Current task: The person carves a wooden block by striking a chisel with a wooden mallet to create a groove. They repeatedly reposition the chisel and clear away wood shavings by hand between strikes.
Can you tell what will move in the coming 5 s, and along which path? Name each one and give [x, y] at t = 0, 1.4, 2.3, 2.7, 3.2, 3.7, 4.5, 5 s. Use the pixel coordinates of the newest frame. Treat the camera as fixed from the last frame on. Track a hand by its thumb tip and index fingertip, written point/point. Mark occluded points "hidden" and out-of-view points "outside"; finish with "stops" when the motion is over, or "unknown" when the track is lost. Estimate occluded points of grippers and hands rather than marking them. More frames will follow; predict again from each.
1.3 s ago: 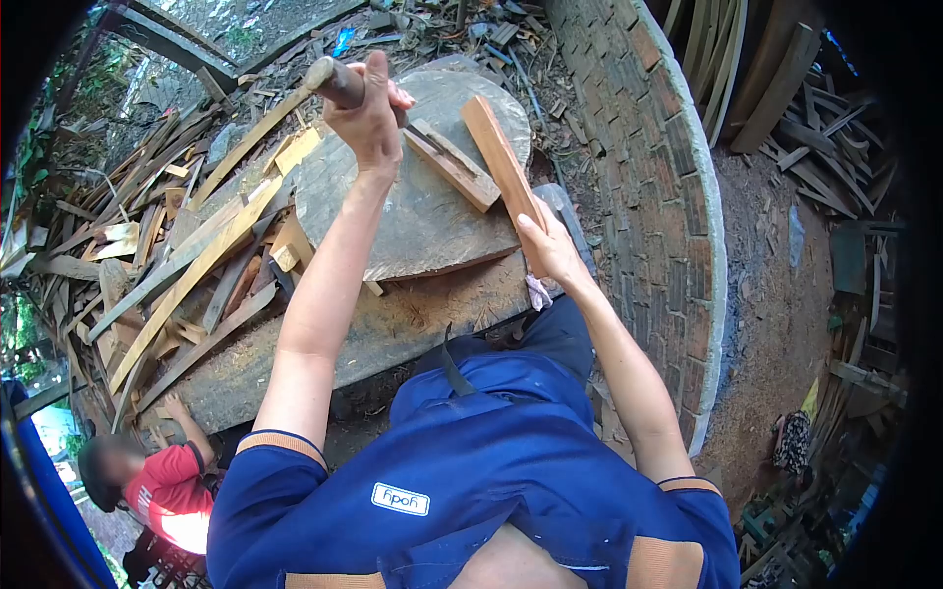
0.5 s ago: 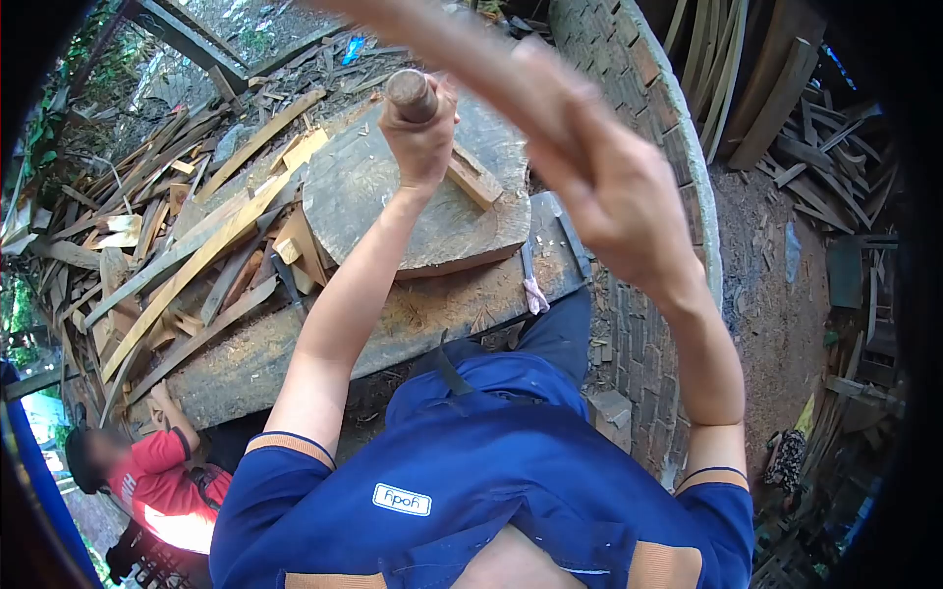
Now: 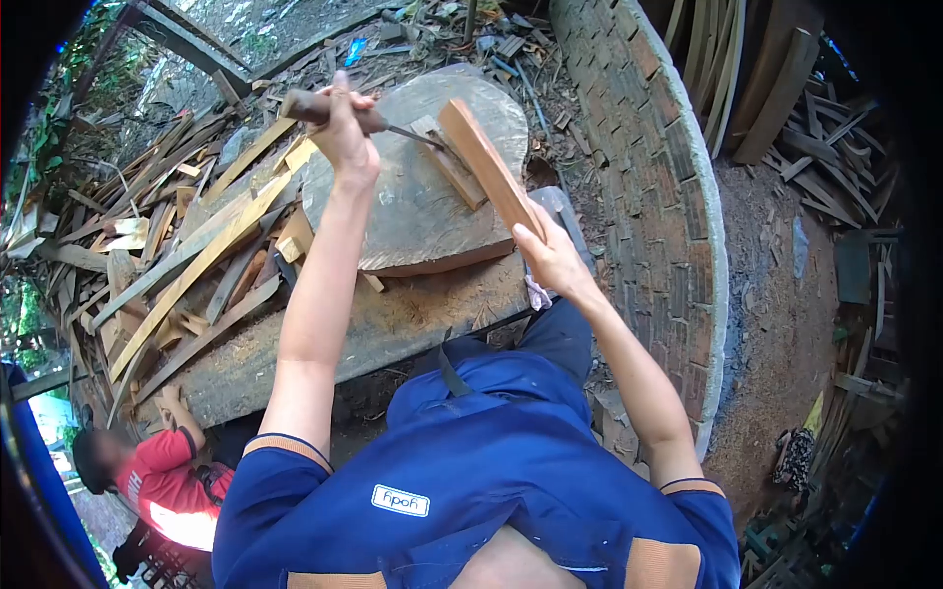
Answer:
chisel with wooden handle: [361, 119] [428, 97] [357, 128] [348, 142] [360, 109] [421, 99] [427, 107] [382, 128]
long wooden mallet stick: [497, 180] [421, 62] [494, 162] [487, 184] [490, 184] [489, 186] [472, 83] [472, 111]
left hand: [340, 78]/[335, 86] [464, 86]/[450, 81] [342, 89]/[338, 100] [300, 107]/[311, 122] [354, 64]/[349, 80] [452, 73]/[443, 83] [466, 93]/[449, 93] [377, 95]/[369, 99]
right hand: [517, 228]/[520, 196] [512, 138]/[508, 57] [513, 210]/[516, 185] [506, 226]/[507, 205] [505, 223]/[504, 208] [504, 221]/[505, 203] [520, 162]/[510, 68] [512, 202]/[519, 131]

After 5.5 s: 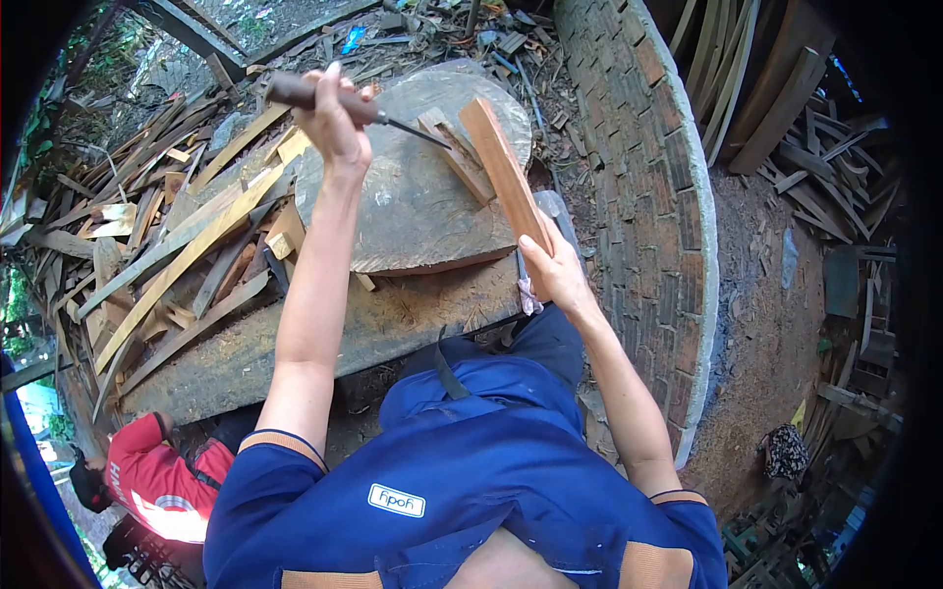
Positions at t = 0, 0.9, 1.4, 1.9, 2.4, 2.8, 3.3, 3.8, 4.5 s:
chisel with wooden handle: [358, 109] [426, 63] [475, 67] [535, 66] [530, 74] [378, 106] [432, 71] [508, 69] [528, 88]
long wooden mallet stick: [508, 188] [514, 181] [509, 184] [608, 75] [635, 92] [520, 166] [544, 168] [705, 81] [690, 91]
left hand: [336, 67]/[321, 78] [365, 11]/[431, 19] [442, 14]/[487, 43] [566, 75]/[558, 64] [558, 85]/[552, 70] [360, 59]/[355, 75] [464, 43]/[454, 49] [544, 72]/[529, 65] [559, 100]/[554, 77]
right hand: [521, 240]/[530, 209] [521, 232]/[534, 209] [518, 239]/[529, 216] [616, 136]/[633, 86] [635, 148]/[651, 97] [538, 227]/[546, 197] [555, 219]/[559, 200] [685, 113]/[669, 85] [665, 126]/[673, 75]

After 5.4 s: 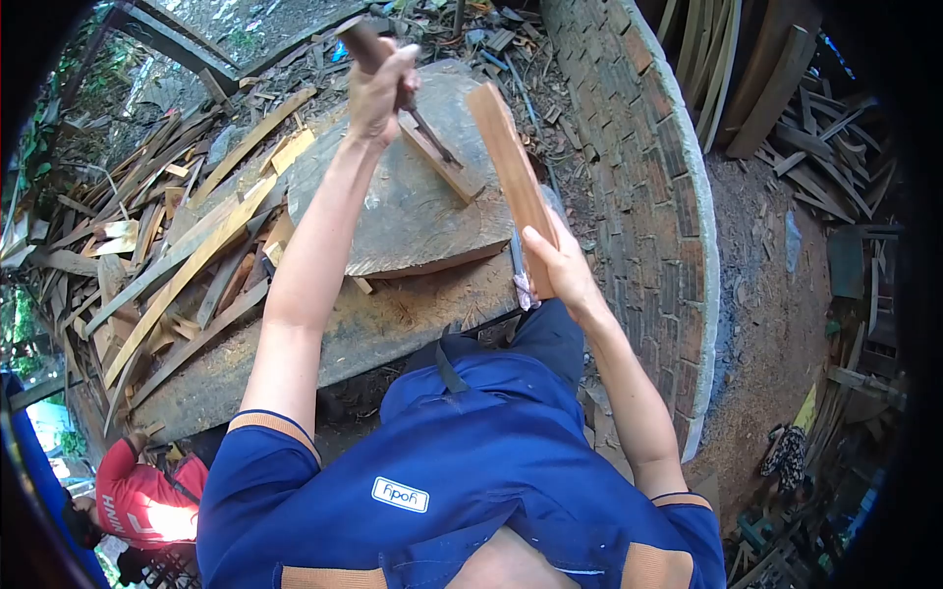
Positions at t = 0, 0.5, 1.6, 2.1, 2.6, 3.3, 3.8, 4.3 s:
chisel with wooden handle: [395, 88] [372, 108] [401, 102] [431, 124] [417, 237] [385, 121] [397, 114] [419, 123]
long wooden mallet stick: [516, 180] [502, 198] [586, 102] [429, 77] [511, 141] [540, 149] [530, 148] [506, 125]
left hand: [415, 53]/[398, 59] [335, 80]/[330, 75] [436, 94]/[427, 90] [470, 117]/[459, 104] [454, 215]/[449, 218] [417, 103]/[402, 98] [430, 101]/[419, 97] [448, 113]/[439, 111]
right hand: [526, 231]/[531, 201] [516, 243]/[521, 215] [580, 181]/[602, 122] [523, 200]/[532, 101] [534, 227]/[544, 180] [555, 224]/[566, 185] [546, 224]/[553, 195] [533, 202]/[537, 162]

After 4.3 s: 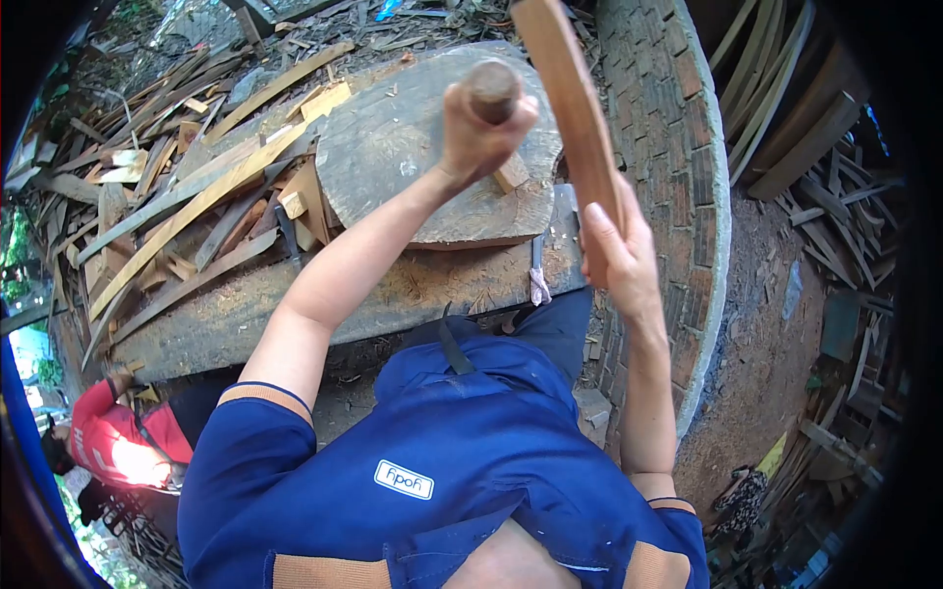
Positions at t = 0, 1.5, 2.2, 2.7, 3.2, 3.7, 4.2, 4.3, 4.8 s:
chisel with wooden handle: [492, 100] [449, 156] [397, 126] [435, 60] [507, 50] [531, 58] [542, 64] [552, 61] [592, 69]
long wooden mallet stick: [579, 125] [532, 190] [540, 187] [542, 186] [550, 186] [555, 198] [553, 203] [555, 199] [682, 87]
left hand: [524, 98]/[516, 94] [499, 136]/[483, 145] [345, 93]/[359, 104] [415, 2]/[424, 18] outside/[511, 15] outside/[552, 32] [569, 6]/[564, 42] [602, 45]/[578, 53] [618, 82]/[610, 68]
right hand: [593, 208]/[598, 168] [545, 237]/[550, 204] [558, 219]/[538, 226] [560, 221]/[540, 216] [569, 222]/[551, 215] [573, 230]/[554, 225] [569, 238]/[554, 230] [573, 234]/[559, 223] [691, 131]/[698, 93]

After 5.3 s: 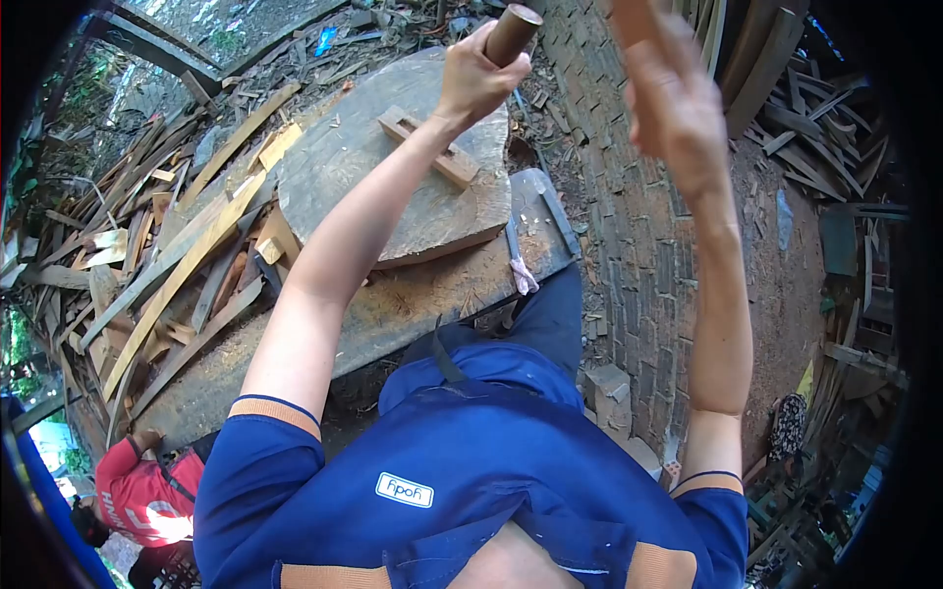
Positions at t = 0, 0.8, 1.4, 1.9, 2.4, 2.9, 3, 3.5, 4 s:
chisel with wooden handle: [498, 53] [349, 130] [419, 62] [511, 45] [517, 49] [511, 62] [511, 58] [355, 119] [368, 99]
long wooden mallet stick: [645, 59] [492, 173] [514, 178] [702, 52] [603, 44] [580, 51] [595, 60] [484, 178] [522, 156]
left hand: [526, 62]/[514, 47] [319, 98]/[312, 103] [445, 20]/[430, 29] [536, 50]/[519, 42] [540, 57]/[527, 44] [536, 65]/[518, 57] [536, 61]/[520, 51] [315, 73]/[310, 82] [354, 63]/[319, 62]
right hand: [620, 64]/[622, 12] [513, 222]/[518, 192] [531, 223]/[536, 197] [703, 37]/[696, 13] [626, 78]/[630, 28] [598, 99]/[603, 44] [614, 104]/[619, 52] [503, 233]/[505, 193] [532, 210]/[541, 171]

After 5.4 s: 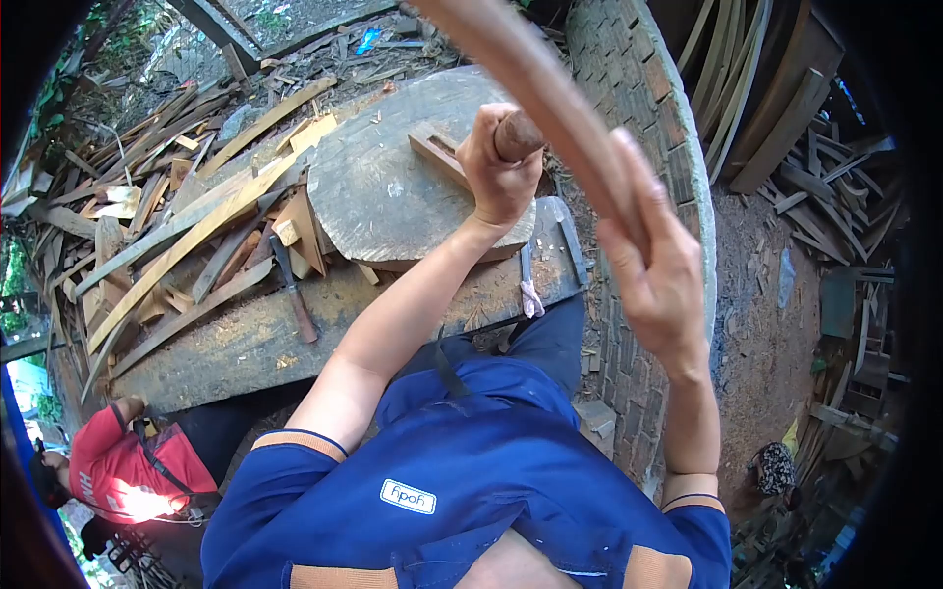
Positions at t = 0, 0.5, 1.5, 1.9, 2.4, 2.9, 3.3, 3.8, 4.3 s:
chisel with wooden handle: [513, 141] [497, 167] [389, 118] [429, 103] [446, 95] [459, 115] [425, 102] [429, 93] [457, 69]
long wooden mallet stick: [548, 96] [498, 127] [529, 197] [528, 196] [529, 155] [554, 80] [523, 124] [523, 186] [524, 185]
left hand: [542, 130]/[518, 123] [554, 166]/[544, 151] [365, 63]/[357, 85] [442, 60]/[427, 77] [485, 70]/[466, 82] [499, 103]/[483, 105] [459, 76]/[451, 91] [413, 32]/[405, 52] [428, 10]/[449, 14]
right hand: [606, 222]/[626, 133] [575, 249]/[583, 165] [539, 238]/[541, 214] [541, 244]/[542, 222] [548, 200]/[551, 172] [577, 173]/[569, 76] [551, 214]/[556, 151] [533, 231]/[536, 209] [536, 229]/[536, 211]

